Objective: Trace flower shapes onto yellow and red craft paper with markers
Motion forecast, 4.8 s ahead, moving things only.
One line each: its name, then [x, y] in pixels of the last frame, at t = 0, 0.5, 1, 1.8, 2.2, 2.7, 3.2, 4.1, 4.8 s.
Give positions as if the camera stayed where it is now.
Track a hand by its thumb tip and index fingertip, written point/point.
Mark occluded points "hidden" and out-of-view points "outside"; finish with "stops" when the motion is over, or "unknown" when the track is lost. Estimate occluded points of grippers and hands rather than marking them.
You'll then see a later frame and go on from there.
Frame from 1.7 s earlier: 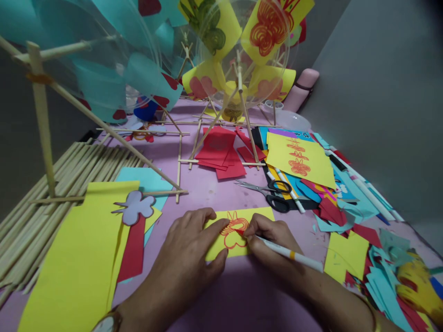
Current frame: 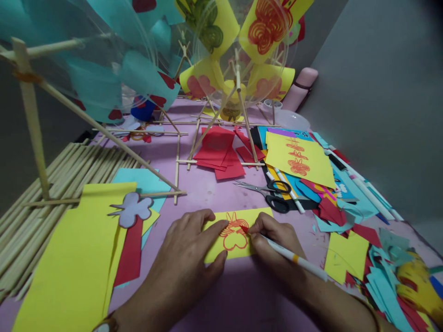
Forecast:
right hand: [257, 236]/[253, 241] [257, 238]/[254, 242] [257, 239]/[254, 244] [252, 239]/[251, 241] [251, 241]/[252, 244] [250, 240]/[249, 244] [248, 241]/[246, 244] [252, 241]/[249, 245] [252, 239]/[251, 244]

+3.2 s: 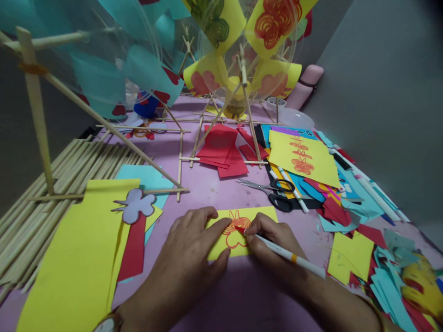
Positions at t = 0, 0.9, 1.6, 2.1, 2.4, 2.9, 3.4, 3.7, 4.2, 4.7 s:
white marker with red tip: [283, 252] [285, 253] [288, 253] [289, 253] [289, 254] [288, 255] [289, 256] [289, 256] [297, 238] [291, 234]
left hand: [216, 245]/[231, 222] [217, 244]/[231, 221] [217, 246]/[232, 223] [218, 245]/[232, 222] [217, 246]/[231, 222] [217, 245]/[231, 222] [217, 245]/[232, 222] [217, 245]/[231, 222] [217, 246]/[225, 218] [215, 243]/[222, 218]
right hand: [251, 239]/[249, 242] [255, 239]/[252, 243] [255, 237]/[254, 242] [258, 237]/[255, 241] [257, 237]/[256, 242] [256, 241]/[254, 245] [256, 242]/[255, 248] [256, 244]/[254, 248] [259, 222]/[265, 226] [258, 221]/[264, 225]

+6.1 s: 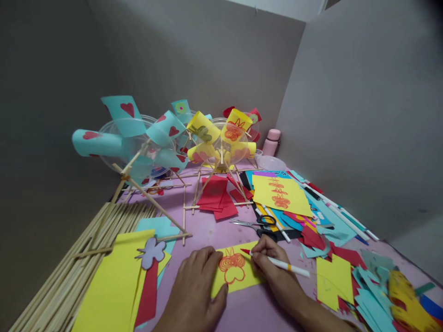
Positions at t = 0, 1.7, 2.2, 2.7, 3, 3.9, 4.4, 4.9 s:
white marker with red tip: [278, 263] [248, 218] [432, 156] [283, 239] [283, 237] [280, 262] [280, 292] [280, 293]
right hand: [252, 255]/[256, 257] [218, 228]/[216, 217] [357, 144]/[367, 150] [264, 235]/[266, 238] [260, 230]/[265, 234] [250, 254]/[255, 256] [251, 277]/[252, 286] [250, 277]/[250, 285]

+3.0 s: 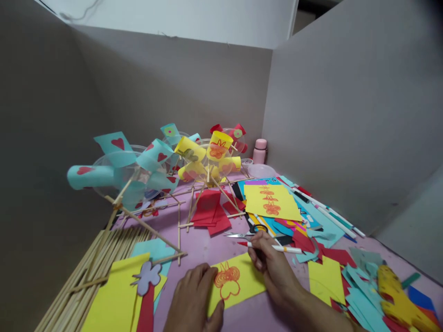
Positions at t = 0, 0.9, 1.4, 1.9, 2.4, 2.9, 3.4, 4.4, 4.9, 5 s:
white marker with red tip: [271, 247] [271, 273] [274, 303] [274, 305] [273, 303] [270, 303] [269, 305] stops
right hand: [250, 242]/[255, 247] [243, 268]/[248, 270] [247, 292]/[248, 300] [247, 292]/[247, 300] [247, 292]/[247, 300] [245, 295]/[245, 302] [245, 297]/[243, 304] [245, 301]/[244, 310] [246, 305]/[244, 313] [245, 306]/[243, 315]

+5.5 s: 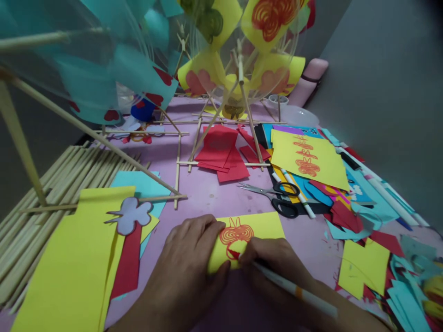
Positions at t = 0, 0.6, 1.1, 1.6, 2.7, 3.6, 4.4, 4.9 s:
white marker with red tip: [283, 282] [282, 278] [285, 271] [285, 262] [296, 247] [292, 267] [289, 269] [287, 271]
right hand: [252, 267]/[248, 277] [249, 266]/[250, 280] [255, 271]/[253, 276] [255, 265]/[253, 267] [263, 249]/[261, 250] [262, 255]/[259, 259] [255, 254]/[257, 262] [253, 259]/[255, 265]

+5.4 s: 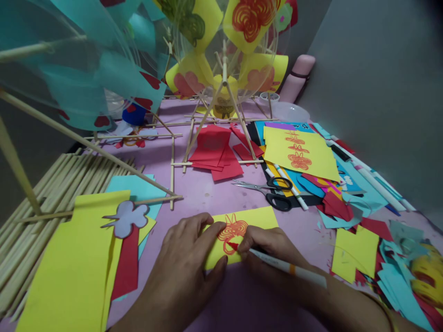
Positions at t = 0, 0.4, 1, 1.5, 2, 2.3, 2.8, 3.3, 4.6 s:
white marker with red tip: [279, 264] [279, 264] [280, 261] [282, 252] [283, 249] [285, 248] [290, 262] [288, 262] [296, 256]
right hand: [248, 256]/[250, 266] [249, 258]/[251, 268] [252, 260]/[252, 267] [252, 253]/[252, 258] [257, 252]/[255, 255] [259, 247]/[255, 250] [258, 249]/[255, 258] [257, 247]/[257, 257] [264, 248]/[266, 254]

